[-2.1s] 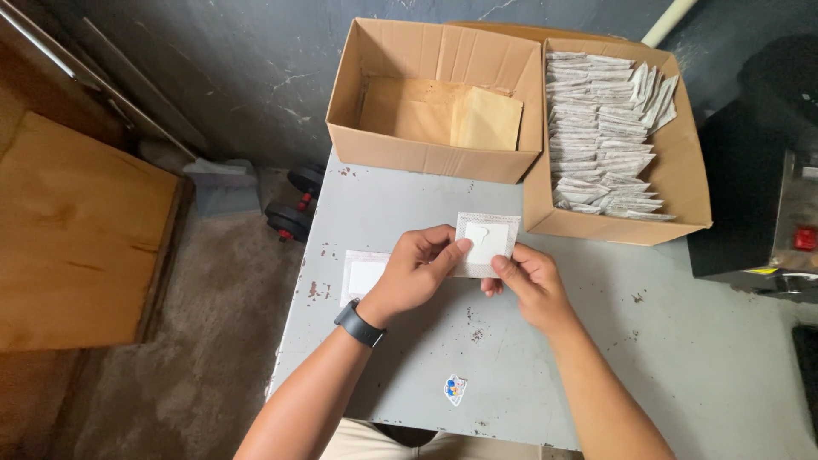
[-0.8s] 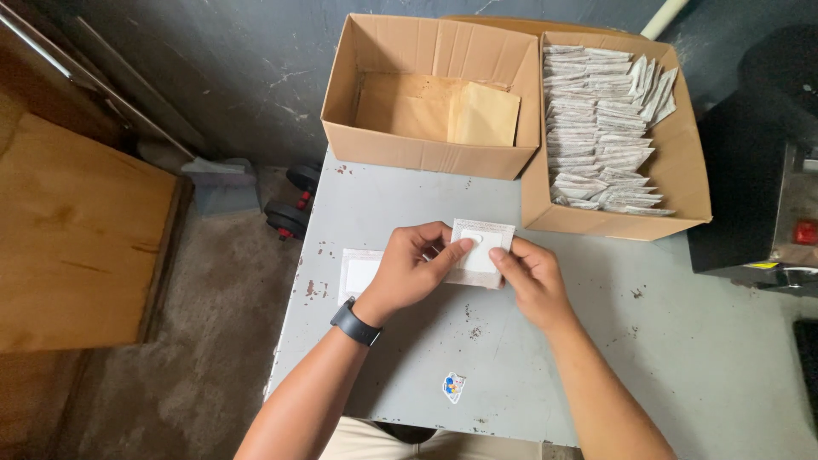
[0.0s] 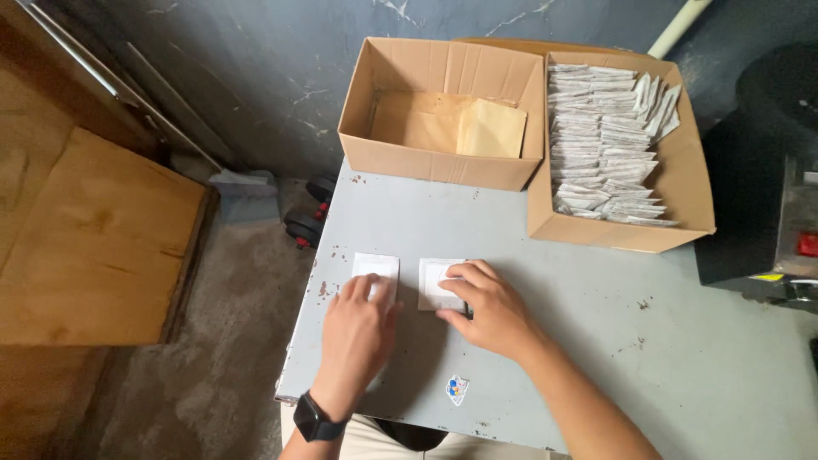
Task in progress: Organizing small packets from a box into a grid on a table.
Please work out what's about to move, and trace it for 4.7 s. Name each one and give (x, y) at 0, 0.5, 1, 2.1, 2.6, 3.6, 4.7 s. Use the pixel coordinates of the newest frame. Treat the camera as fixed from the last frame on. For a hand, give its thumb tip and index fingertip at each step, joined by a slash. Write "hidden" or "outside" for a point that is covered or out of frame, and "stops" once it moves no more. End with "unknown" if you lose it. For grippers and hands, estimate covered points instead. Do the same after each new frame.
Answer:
small white square packet: (374, 280) (354, 274) (352, 273) (355, 265) stops
small white square packet: (442, 284) (410, 293) (406, 287) (401, 280) (401, 268) stops
left hand: (397, 305)/(391, 281) (365, 302)/(368, 292) (389, 321)/(409, 296) (401, 320)/(406, 288) (403, 318)/(399, 287) (405, 315)/(400, 286) (423, 313)/(403, 264)
right hand: (440, 313)/(443, 289) (421, 317)/(416, 300) (424, 321)/(419, 301) (422, 323)/(411, 287) (421, 324)/(410, 287) (456, 284)/(454, 284) (441, 298)/(452, 294)

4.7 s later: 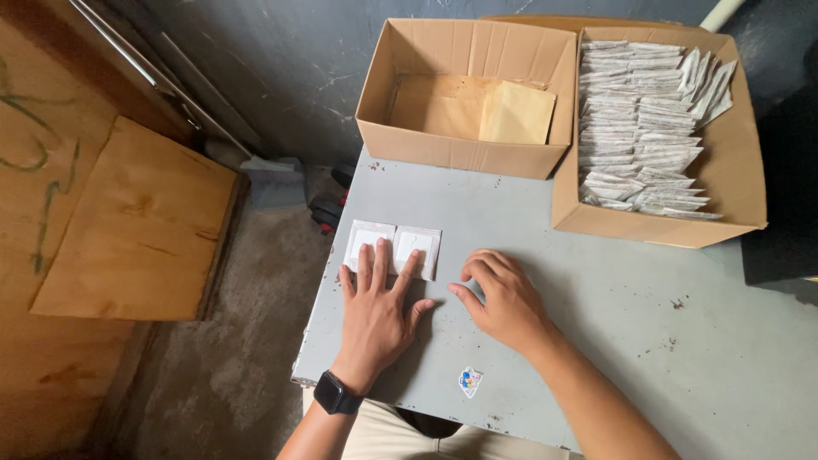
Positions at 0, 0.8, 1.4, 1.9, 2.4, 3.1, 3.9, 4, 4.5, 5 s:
left hand: (436, 301)/(417, 251) (435, 301)/(417, 251) (441, 303)/(421, 247) (580, 189)/(582, 185) (584, 185)/(580, 180) (490, 181)/(492, 182) (500, 229)/(500, 232) (499, 227)/(499, 229) (502, 234)/(499, 237) (495, 230)/(491, 237)
right hand: (455, 286)/(467, 283) (461, 276)/(468, 282) (462, 277)/(469, 280) (472, 285)/(468, 259) (485, 273)/(479, 250) (510, 245)/(514, 221) (516, 231)/(513, 233) (510, 236)/(507, 236) (508, 235)/(505, 236) (525, 226)/(512, 236)

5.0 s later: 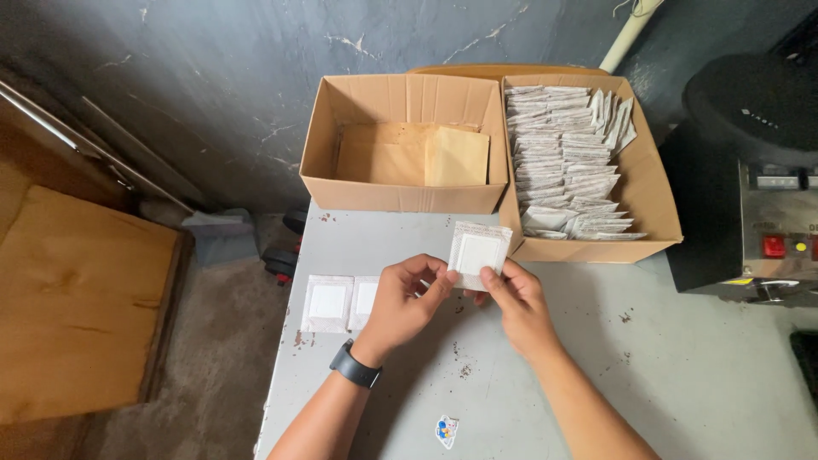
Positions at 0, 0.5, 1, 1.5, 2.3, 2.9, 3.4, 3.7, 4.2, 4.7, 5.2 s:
small white square packet: (478, 256) (469, 271) (458, 278) (459, 290) (454, 297) (453, 297) (466, 283) (469, 262) (458, 267) (459, 275) (443, 297)
left hand: (453, 274)/(450, 281) (448, 268)/(446, 273) (453, 271)/(447, 275) (462, 282)/(456, 276) (453, 277)/(454, 270) (455, 273)/(453, 273) (470, 289)/(463, 268) (466, 286)/(459, 276) (468, 291)/(456, 276) (456, 276)/(453, 282) (424, 255)/(422, 243)
right hand: (482, 267)/(470, 277) (477, 275)/(467, 277) (472, 281)/(468, 301) (476, 278)/(474, 287) (470, 285)/(468, 294) (469, 286)/(466, 295) (486, 270)/(481, 279) (476, 270)/(478, 271) (459, 289)/(464, 282) (478, 270)/(473, 294) (463, 288)/(470, 315)

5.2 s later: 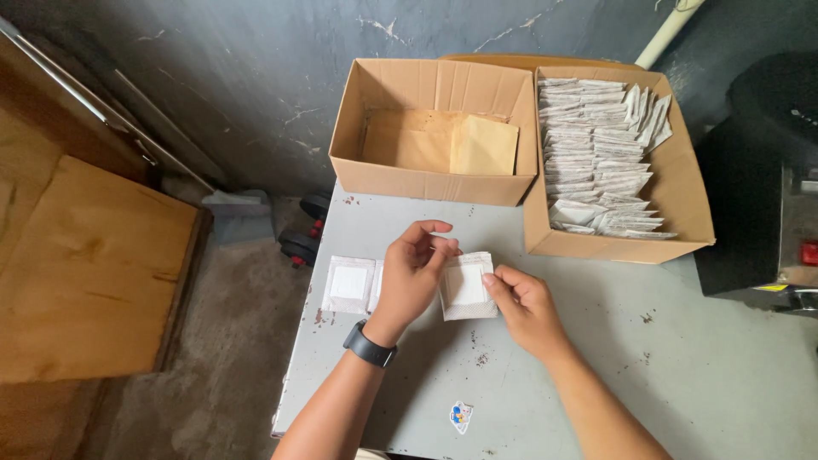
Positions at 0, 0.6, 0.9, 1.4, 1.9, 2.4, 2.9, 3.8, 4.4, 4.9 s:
small white square packet: (468, 285) (454, 292) (439, 288) (433, 284) (431, 286) (430, 289) (432, 290) (450, 304) stops
small white square packet: hidden hidden hidden hidden hidden hidden hidden hidden (592, 201) (496, 263)
left hand: (452, 242)/(450, 230) (386, 209)/(383, 203) (381, 219)/(374, 212) (363, 256)/(360, 252) (345, 280)/(342, 266) (345, 279)/(340, 267) (350, 278)/(343, 267) (371, 224)/(376, 223) (394, 227)/(394, 226) (475, 281)/(478, 259)
right hand: (488, 277)/(493, 305) (465, 314)/(463, 295) (445, 315)/(446, 288) (415, 331)/(405, 298) (406, 349)/(396, 307) (408, 347)/(398, 304) (430, 319)/(420, 303) (547, 242)/(551, 249) (613, 193)/(617, 188) (507, 269)/(515, 251)

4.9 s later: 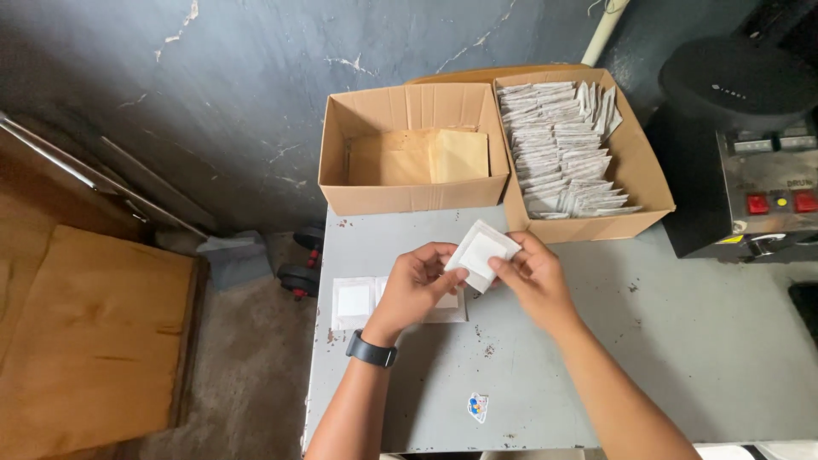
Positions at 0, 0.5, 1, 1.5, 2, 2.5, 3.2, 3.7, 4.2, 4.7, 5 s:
small white square packet: (482, 256) (467, 254) (475, 264) (478, 275) (471, 288) (468, 288) (466, 284) (470, 251) (467, 252) (477, 260) (482, 262)
left hand: (465, 275)/(465, 255) (474, 278)/(466, 266) (492, 286)/(479, 275) (491, 299)/(477, 294) (475, 278)/(467, 282) (469, 274)/(463, 253) (444, 247)/(451, 251) (479, 274)/(469, 269) (468, 262)/(461, 267) (475, 269)/(473, 280) (473, 268)/(474, 283)
right hand: (492, 260)/(497, 242) (473, 276)/(476, 267) (473, 274)/(479, 278) (495, 255)/(502, 292) (483, 268)/(496, 302) (481, 272)/(490, 304) (484, 273)/(488, 301) (486, 265)/(485, 272) (481, 273)/(480, 272) (494, 261)/(495, 276) (502, 255)/(497, 273)

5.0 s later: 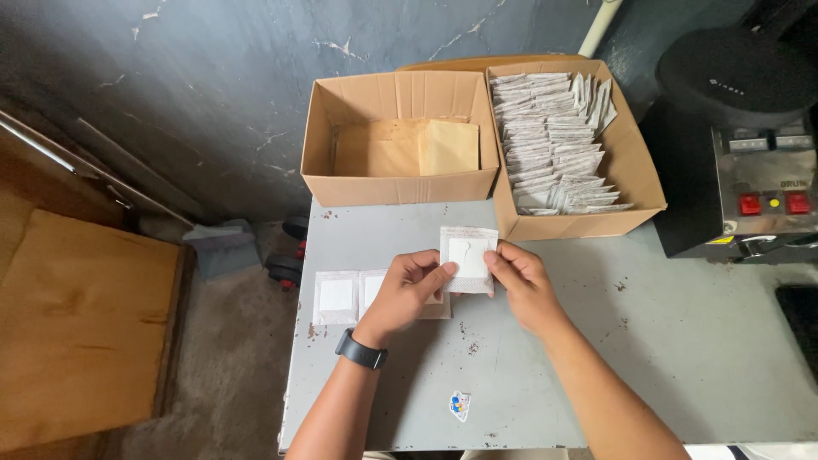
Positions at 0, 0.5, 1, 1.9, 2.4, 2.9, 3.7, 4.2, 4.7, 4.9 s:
small white square packet: (468, 259) (468, 262) (460, 267) (448, 274) (465, 259) (463, 244) (481, 281) (473, 289) stops
left hand: (458, 266)/(459, 281) (453, 266)/(454, 269) (429, 246)/(437, 261) (410, 234)/(424, 239) (463, 269)/(458, 262) (458, 271)/(448, 254) (413, 243)/(415, 234) stops
right hand: (489, 252)/(483, 271) (485, 253)/(480, 274) (477, 262)/(478, 283) (470, 271)/(482, 289) (491, 251)/(489, 274) (483, 253)/(481, 252) (499, 274)/(508, 261) (472, 306)/(470, 282) (471, 299)/(471, 281) (477, 275)/(482, 281)

